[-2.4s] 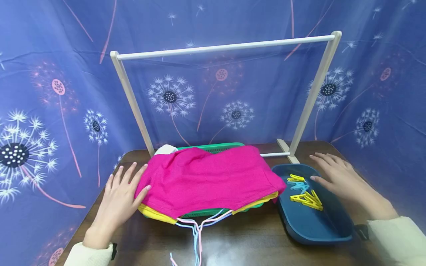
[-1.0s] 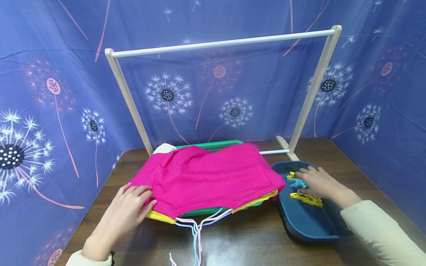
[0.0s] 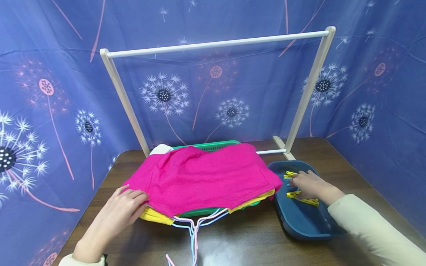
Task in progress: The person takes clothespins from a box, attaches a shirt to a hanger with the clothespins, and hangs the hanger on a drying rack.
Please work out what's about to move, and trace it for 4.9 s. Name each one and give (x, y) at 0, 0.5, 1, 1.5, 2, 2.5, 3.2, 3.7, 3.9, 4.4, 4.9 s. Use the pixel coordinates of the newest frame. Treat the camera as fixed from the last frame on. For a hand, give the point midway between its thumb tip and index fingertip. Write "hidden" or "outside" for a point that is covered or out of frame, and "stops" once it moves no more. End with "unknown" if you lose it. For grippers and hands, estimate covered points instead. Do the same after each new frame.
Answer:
magenta T-shirt on pink hanger: (204, 180) (203, 179) (204, 178) (204, 175) (204, 171) (204, 167) (204, 164) stops
yellow clothespin: (294, 194) (293, 195) (292, 194) (291, 192) (293, 188) (299, 181) (299, 171) (295, 162) (294, 158) (290, 149) (279, 142)
left hand: (152, 205) (147, 205) (146, 200) (146, 195) (146, 189) (146, 184) (146, 178) (147, 170) (147, 168) (148, 162) (149, 160)
right hand: (299, 198) (298, 199) (299, 198) (299, 197) (301, 192) (303, 186) (304, 176) (302, 164) (302, 158) (298, 150) (289, 143)

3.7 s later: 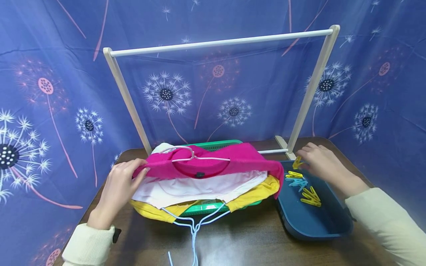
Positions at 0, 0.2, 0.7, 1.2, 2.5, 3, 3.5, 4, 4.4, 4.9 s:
yellow clothespin: (298, 162) (297, 158) (293, 149) (282, 141) (257, 146) (254, 147) stops
left hand: (149, 169) (149, 166) (151, 161) stops
right hand: (304, 164) (305, 158) (301, 150) (292, 143) (267, 146) (262, 149) (259, 147) (271, 145) (287, 149) (298, 167)

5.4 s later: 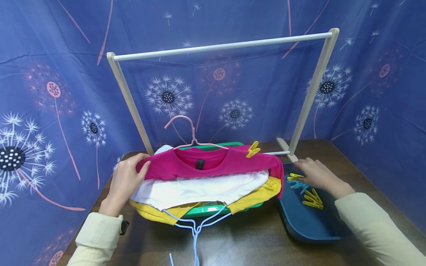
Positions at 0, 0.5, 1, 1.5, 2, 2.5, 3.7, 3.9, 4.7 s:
light blue clothespin: (297, 184) (297, 184) (297, 184) (290, 184) (291, 183) (292, 182) (291, 154) (285, 150) (267, 136)
right hand: (300, 177) (295, 182) (294, 184) (294, 184) (294, 185) (295, 181) (297, 155) (292, 150) (273, 135)

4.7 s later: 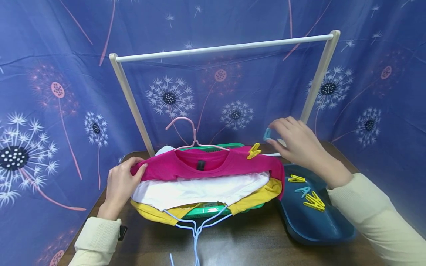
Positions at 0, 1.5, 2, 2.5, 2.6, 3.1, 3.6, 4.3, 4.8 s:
light blue clothespin: (268, 134) (193, 162) (175, 162) (165, 157) (164, 156) hidden hidden (161, 153) (162, 154)
right hand: (274, 136) (198, 168) (179, 167) (165, 159) (165, 158) (164, 154) (160, 156) (169, 156) (185, 164)

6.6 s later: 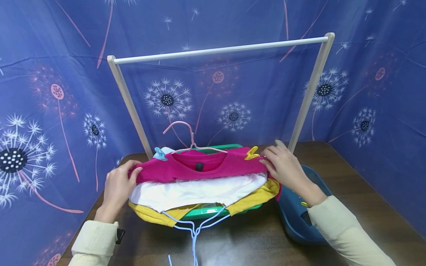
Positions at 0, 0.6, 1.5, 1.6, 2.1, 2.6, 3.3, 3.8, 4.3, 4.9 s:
magenta T-shirt on pink hanger: (205, 166) (207, 160) (219, 137) (221, 135) (226, 130) (231, 127) (243, 124) (242, 124) (242, 126) (239, 127)
yellow clothespin: (252, 154) (254, 145) (278, 115) (280, 112) (287, 101) (292, 96) (304, 92) (299, 92) (296, 96) (289, 96)
light blue clothespin: (160, 154) (161, 147) (178, 111) (179, 106) (188, 90) (196, 80) (211, 76) (210, 77) (208, 84) (205, 86)
left hand: (142, 168) (143, 161) (155, 125) (157, 122) (164, 106) (170, 95) (184, 92) (184, 92) (185, 99) (185, 108)
right hand: (266, 161) (270, 154) (294, 123) (296, 120) (303, 110) (309, 106) (323, 102) (319, 101) (316, 104) (306, 104)

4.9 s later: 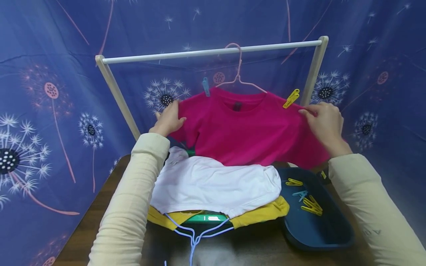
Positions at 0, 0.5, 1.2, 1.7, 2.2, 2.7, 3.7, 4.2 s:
left hand: (185, 109) (177, 119) (173, 139) (164, 162) (153, 190) (153, 202) (152, 200) (151, 197)
right hand: (309, 107) (307, 111) (310, 115) (307, 134) (308, 163) (305, 181) (308, 194) (305, 195)

